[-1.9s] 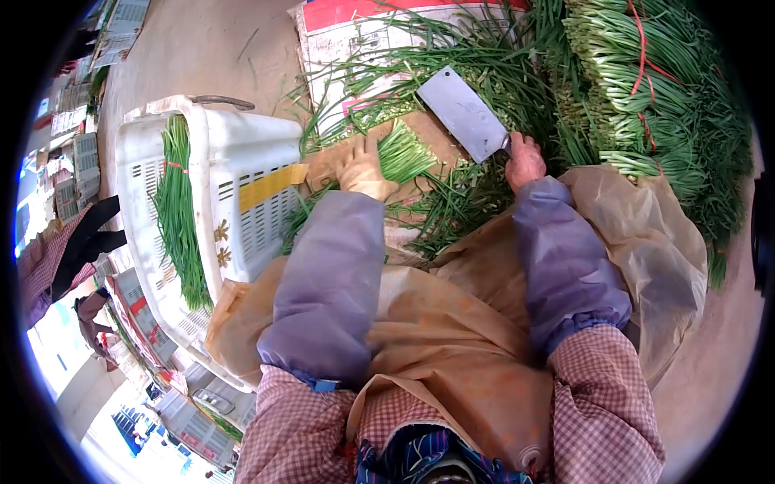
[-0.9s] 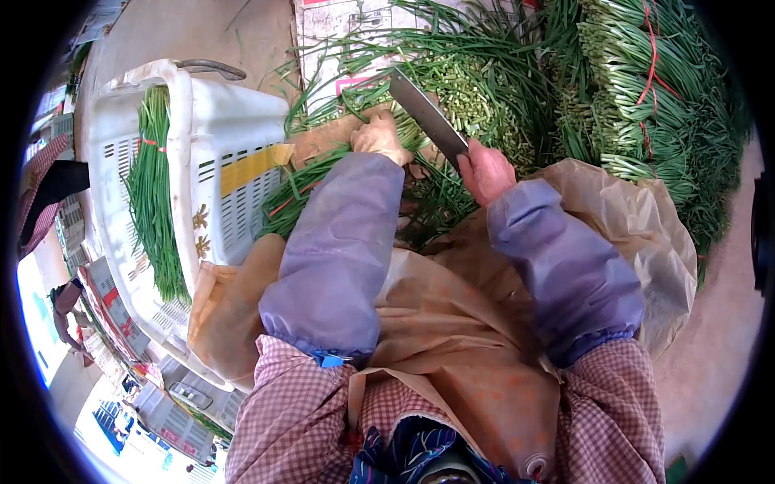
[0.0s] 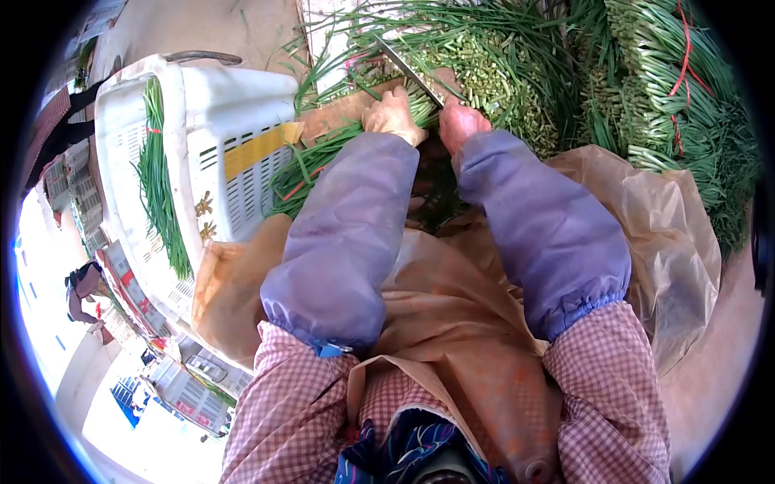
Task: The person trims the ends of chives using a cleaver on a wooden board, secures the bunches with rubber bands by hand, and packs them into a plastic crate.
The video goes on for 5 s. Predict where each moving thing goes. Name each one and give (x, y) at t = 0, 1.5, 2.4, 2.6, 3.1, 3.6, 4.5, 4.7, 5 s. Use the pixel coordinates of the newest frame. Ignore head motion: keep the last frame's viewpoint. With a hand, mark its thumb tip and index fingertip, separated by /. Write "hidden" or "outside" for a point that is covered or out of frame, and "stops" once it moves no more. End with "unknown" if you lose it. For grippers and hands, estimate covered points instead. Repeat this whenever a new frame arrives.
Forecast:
metal cleaver: (409, 73) (491, 89) stops
banded bunch of chives: (339, 145) (247, 376) (208, 406) (227, 374) (225, 392) (106, 369) (145, 152) (145, 151) (140, 157)
left hand: (423, 133)/(398, 97) (289, 452)/(177, 358) (301, 333)/(170, 316) (282, 366)/(169, 309) (221, 433)/(169, 380) (97, 413)/(81, 376) (152, 130)/(145, 115) (154, 129)/(149, 110) (142, 134)/(134, 121)
right hand: (447, 115)/(448, 108) (322, 345)/(321, 323) (177, 442)/(172, 435) unknown

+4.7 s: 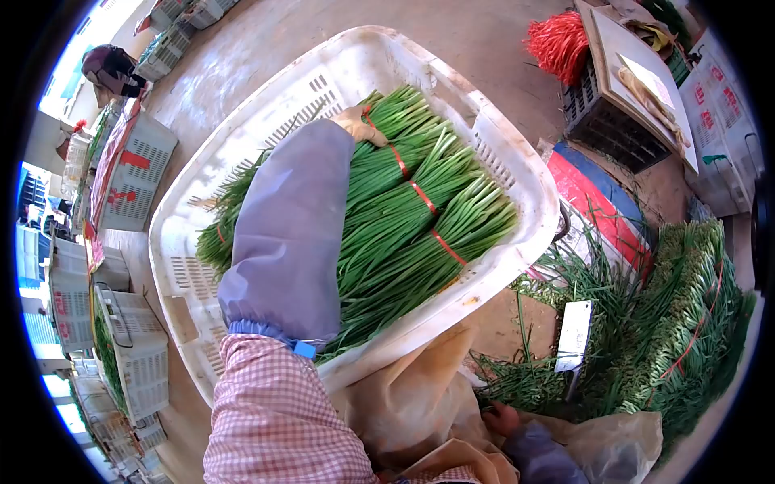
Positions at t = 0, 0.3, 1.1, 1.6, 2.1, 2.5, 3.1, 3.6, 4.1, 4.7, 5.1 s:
banded bunch of chives: (735, 345) (735, 345) (735, 345) (735, 345) (735, 345) (735, 345) (735, 349) (733, 341) (729, 336) (711, 352) (643, 333)
left hand: (383, 145)/(384, 117) (389, 140)/(396, 118) (346, 189)/(343, 184) (356, 160)/(340, 125) (229, 223)/(218, 197) (413, 264)/(431, 205) (643, 372)/(649, 351) (612, 379)/(609, 358) (619, 389)/(617, 373) (696, 363)/(695, 332) (696, 387)/(702, 327)
right hand: (481, 417)/(486, 405) (487, 413)/(494, 401) (490, 417)/(497, 403) (493, 419)/(500, 405) (556, 391)/(559, 374) (692, 366)/(694, 358) unknown

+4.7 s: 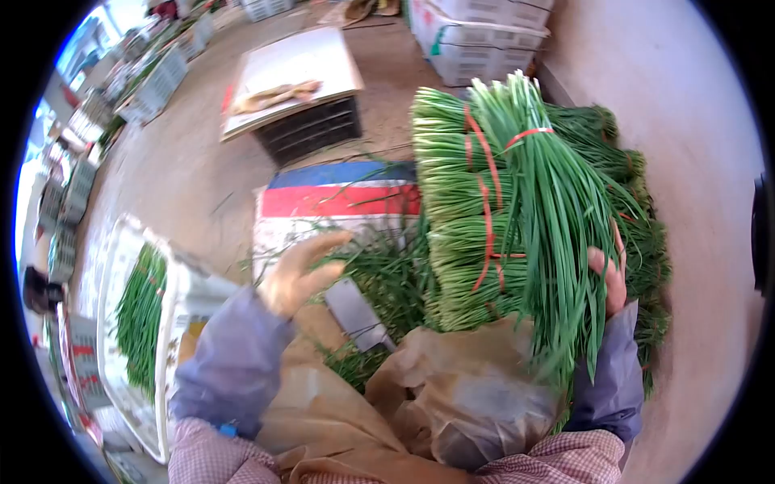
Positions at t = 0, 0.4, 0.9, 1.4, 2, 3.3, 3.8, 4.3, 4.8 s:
metal cleaver: (356, 313) (356, 313) (356, 313) (356, 313) (355, 315) (319, 334) (309, 317) (331, 313) (359, 324)
banded bunch of chives: (551, 200) (253, 302) (230, 296) (255, 359) (261, 345) (265, 349) (266, 349) (267, 351) (259, 347)
left hand: (341, 272)/(344, 239) (180, 315)/(206, 262) (209, 323)/(186, 262) (254, 369)/(245, 328) (288, 358)/(275, 319) (301, 352)/(288, 326) (301, 349)/(290, 328) (293, 364)/(275, 323) (249, 366)/(235, 321)
right hand: (593, 254)/(604, 216) (334, 386)/(318, 321) (217, 328)/(226, 286) (267, 392)/(267, 366) (378, 346)/(375, 330) (337, 360)/(343, 361) (325, 348)/(330, 350) (347, 343)/(355, 346) (261, 377)/(271, 326)

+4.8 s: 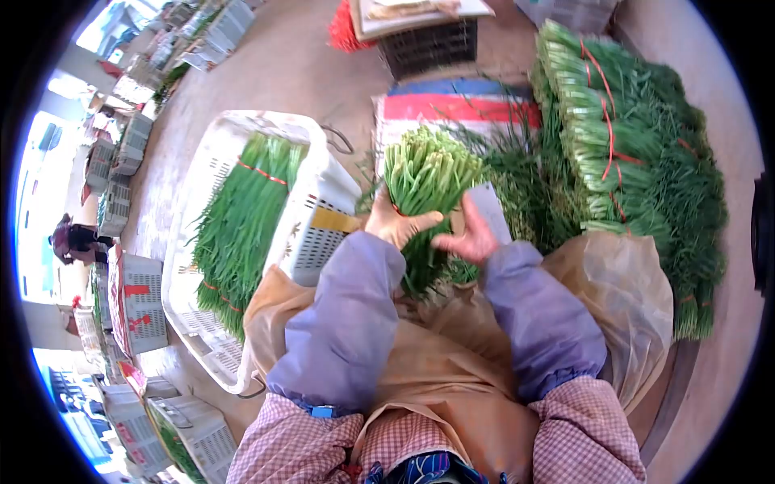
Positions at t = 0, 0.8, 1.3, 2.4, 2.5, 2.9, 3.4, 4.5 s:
banded bunch of chives: (427, 212) (326, 287) (298, 261) (133, 332) (125, 331) (143, 317) (156, 306) (154, 300)
left hand: (438, 216)/(417, 174) (290, 356)/(283, 264) (258, 303)/(244, 237) (105, 357)/(100, 328) (102, 355)/(102, 332) (144, 317)/(131, 316) (162, 306)/(147, 306) (165, 301)/(148, 299)
right hand: (432, 242)/(450, 184) (384, 332)/(381, 276) (435, 259)/(418, 211) (359, 217)/(355, 202) (299, 186)/(301, 177) (242, 209)/(243, 210) (243, 219)/(244, 218) (238, 175)/(245, 178)

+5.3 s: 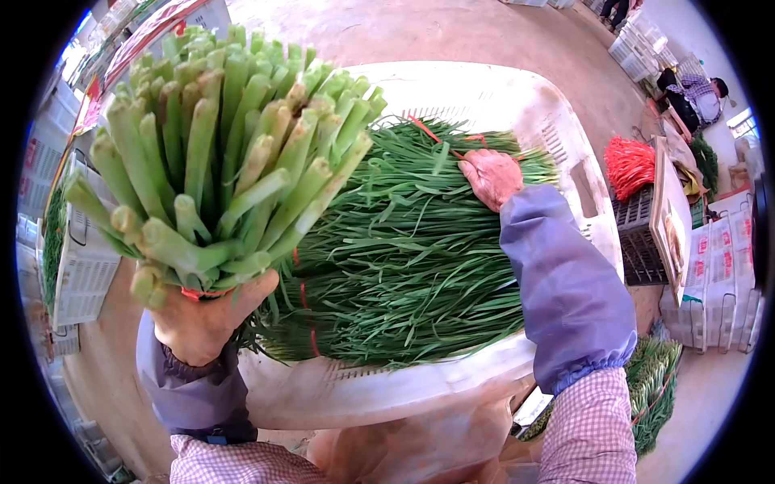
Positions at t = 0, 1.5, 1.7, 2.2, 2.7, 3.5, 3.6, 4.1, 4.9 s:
banded bunch of chives: (218, 230) (227, 235) (226, 237) (236, 254) (209, 271) (246, 234) (254, 234) (268, 222) (471, 104)
left hand: (270, 280)/(205, 191) (267, 276)/(212, 186) (266, 276)/(212, 185) (302, 269)/(239, 171) (288, 284)/(222, 183) (304, 283)/(245, 179) (308, 281)/(251, 178) (319, 263)/(267, 177) (508, 135)/(509, 87)
right hand: (461, 165)/(467, 163) (335, 195)/(336, 187) (492, 361)/(479, 354) (402, 314)/(387, 311) (395, 316)/(400, 311) (558, 294)/(551, 299) (558, 184)/(548, 190) (457, 157)/(465, 153) (455, 174)/(467, 166)

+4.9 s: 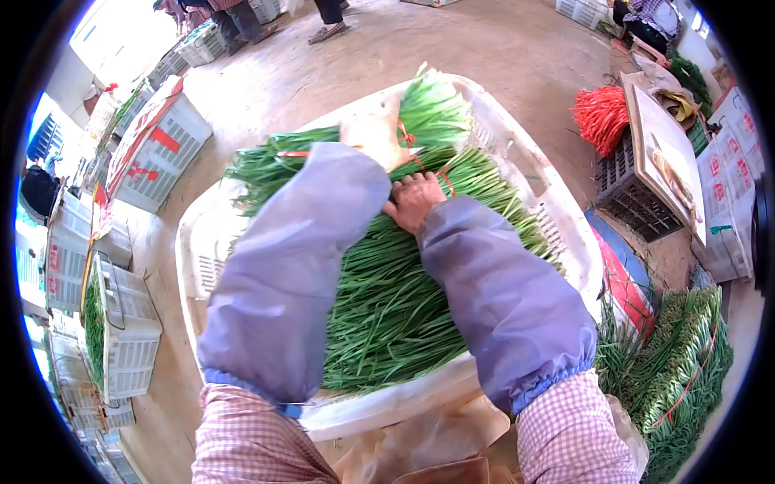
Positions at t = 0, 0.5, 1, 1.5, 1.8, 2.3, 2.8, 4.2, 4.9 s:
banded bunch of chives: (351, 143) (378, 163) (361, 173) stops
left hand: (405, 151)/(392, 105) (437, 168)/(426, 140) (433, 164)/(411, 135) (436, 156)/(422, 118) (433, 158)/(416, 120) (265, 267)/(239, 237) (316, 317)/(306, 283) (303, 213)/(295, 214) (409, 408)/(430, 371)
right hand: (382, 204)/(398, 191) (387, 205)/(390, 182) (444, 240)/(446, 213) (538, 283)/(543, 274) (543, 281)/(548, 276) (536, 303)/(541, 284) outside (565, 469)/(570, 454) (558, 469)/(564, 452)

